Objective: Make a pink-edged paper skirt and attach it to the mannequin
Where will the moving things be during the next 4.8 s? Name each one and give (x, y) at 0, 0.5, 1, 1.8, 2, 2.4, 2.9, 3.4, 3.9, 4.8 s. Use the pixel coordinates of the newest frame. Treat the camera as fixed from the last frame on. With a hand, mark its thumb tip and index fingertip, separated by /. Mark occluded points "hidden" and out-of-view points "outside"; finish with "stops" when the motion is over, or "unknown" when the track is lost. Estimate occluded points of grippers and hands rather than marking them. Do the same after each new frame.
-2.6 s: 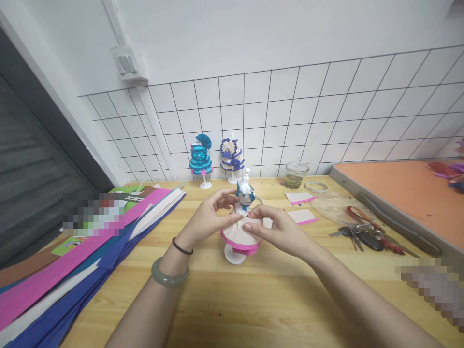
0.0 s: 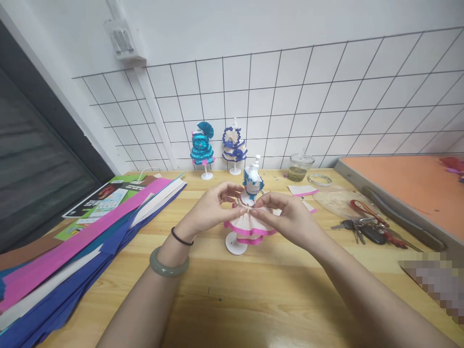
small white mannequin with teal bodice: (248, 202) (247, 201) (235, 195) (237, 193) (242, 197) (250, 204) (252, 203) (250, 201) stops
pink-edged white paper skirt piece: (249, 222) (249, 222) (238, 208) (241, 210) (247, 217) (253, 230) (255, 229) (253, 225) (251, 225) (252, 231)
left hand: (247, 211)/(245, 192) (251, 211)/(247, 193) (241, 192)/(232, 182) (240, 195)/(232, 182) (243, 203)/(242, 184) (248, 213)/(252, 193) (254, 215)/(256, 193) (251, 211)/(254, 192) (249, 212)/(255, 194) (249, 213)/(258, 192)
right hand: (252, 210)/(255, 212) (253, 209)/(255, 210) (260, 218)/(245, 202) (261, 227)/(247, 224) (266, 204)/(258, 202) (254, 216)/(257, 224) (253, 212)/(257, 222) (254, 210)/(257, 219) (253, 211)/(256, 222) (255, 220)/(250, 227)

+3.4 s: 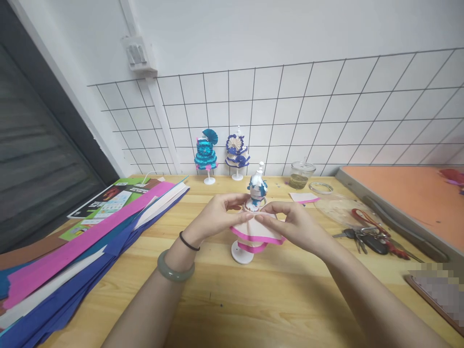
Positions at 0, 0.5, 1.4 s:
right hand: (258, 215)/(260, 225) (256, 216)/(259, 227) (259, 225)/(253, 232)

